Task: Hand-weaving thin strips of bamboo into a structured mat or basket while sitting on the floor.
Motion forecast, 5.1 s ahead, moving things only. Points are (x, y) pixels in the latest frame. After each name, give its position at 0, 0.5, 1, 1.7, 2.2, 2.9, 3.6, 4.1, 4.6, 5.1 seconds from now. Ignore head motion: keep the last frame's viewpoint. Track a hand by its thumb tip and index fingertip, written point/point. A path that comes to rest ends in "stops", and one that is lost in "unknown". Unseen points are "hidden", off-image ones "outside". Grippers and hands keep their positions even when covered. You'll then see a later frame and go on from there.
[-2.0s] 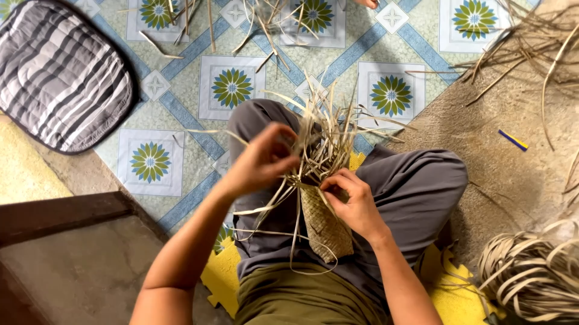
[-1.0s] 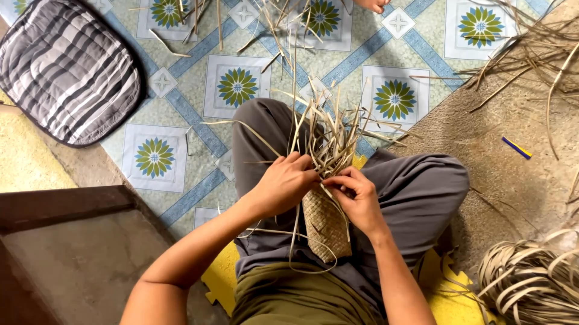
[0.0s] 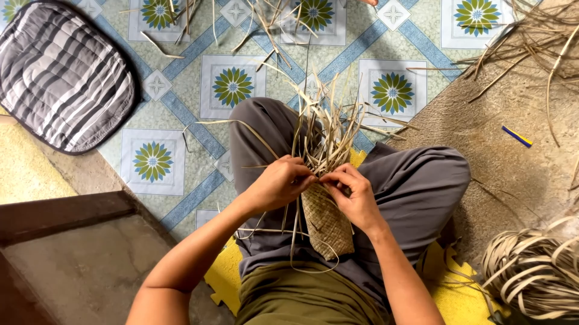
left hand: (312, 179)/(307, 185) (310, 186)/(308, 184) (314, 185)/(318, 181) (315, 184)/(312, 183) (314, 188)/(312, 186) (316, 188)/(314, 185) (318, 186)/(320, 182) (314, 186)/(318, 189) (317, 187)/(317, 180) (319, 190)/(323, 186)
right hand: (326, 184)/(321, 181) (326, 180)/(320, 178) (322, 191)/(323, 185) (318, 187)/(322, 181) (323, 183)/(327, 178) (307, 199)/(308, 202) (328, 186)/(327, 186) (329, 184)/(327, 180) (328, 178)/(331, 176) (325, 191)/(330, 181)

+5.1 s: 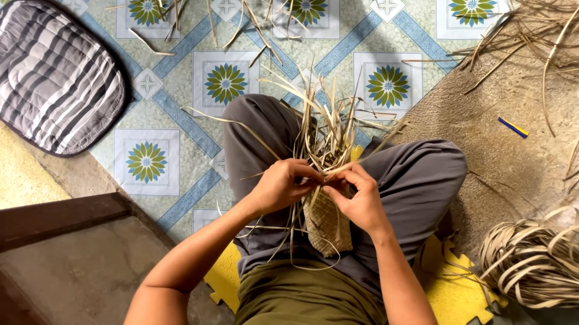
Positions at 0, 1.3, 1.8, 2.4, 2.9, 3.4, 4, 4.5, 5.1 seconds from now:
left hand: (316, 187)/(321, 184) (312, 185)/(312, 189) (313, 184)/(317, 197) (319, 182)/(317, 180) (312, 186)/(312, 184) stops
right hand: (323, 189)/(327, 179) (329, 182)/(329, 177) (331, 171)/(335, 167) (313, 207)/(314, 204) (306, 212)/(308, 212) (330, 193)/(325, 190) (324, 185)/(319, 180) (327, 181)/(330, 180) (311, 188)/(314, 193)

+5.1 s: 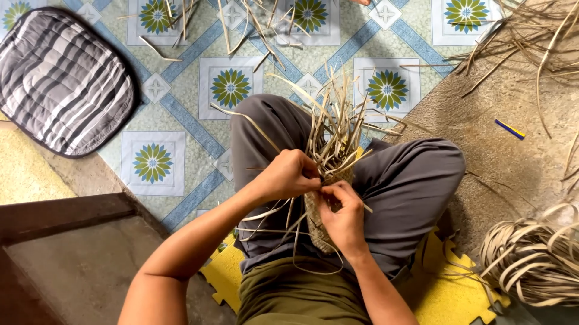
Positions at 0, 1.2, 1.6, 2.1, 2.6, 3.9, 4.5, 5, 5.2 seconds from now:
right hand: (314, 191)/(316, 195) (322, 183)/(320, 182) (324, 183)/(322, 183) (323, 183)/(329, 175) (321, 184)/(318, 181) (326, 184)/(323, 183) (326, 193)/(328, 189) (331, 186)/(324, 181) (327, 185)/(323, 179)

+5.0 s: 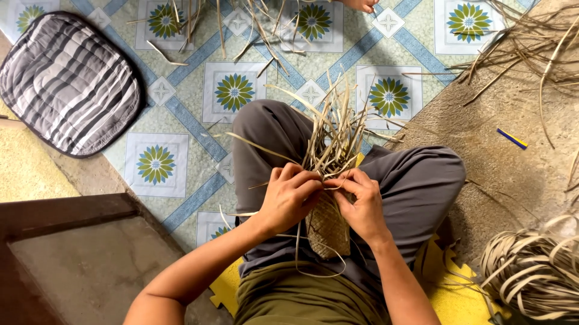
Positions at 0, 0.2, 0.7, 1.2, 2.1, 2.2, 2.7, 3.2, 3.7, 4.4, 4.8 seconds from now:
right hand: (331, 190)/(325, 184) (328, 188)/(324, 182) (342, 220)/(344, 216) (272, 170)/(269, 166) (320, 203)/(325, 203) (320, 202)/(326, 202) (325, 199)/(326, 199) (328, 194)/(328, 192) (327, 193)/(326, 191) (328, 191)/(331, 191) (319, 202)/(314, 204)

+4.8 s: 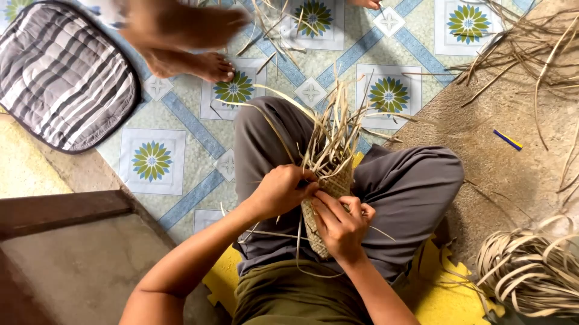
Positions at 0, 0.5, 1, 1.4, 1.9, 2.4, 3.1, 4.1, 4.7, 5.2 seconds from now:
left hand: (315, 189)/(312, 189) (316, 189)/(311, 186) (319, 193)/(313, 189) (318, 191)/(314, 188) (316, 197)/(317, 189) (313, 173)/(307, 176) (314, 181)/(305, 180) (305, 187)/(296, 190) (305, 191)/(302, 188) (311, 191)/(308, 185)
right hand: (317, 199)/(311, 200) (325, 194)/(324, 191) (318, 184)/(323, 182) (347, 182)/(350, 180) (326, 196)/(327, 192) (323, 191)/(324, 187) (324, 192)/(322, 185) (320, 190)/(319, 185) (325, 191)/(325, 186) (326, 205)/(319, 187)

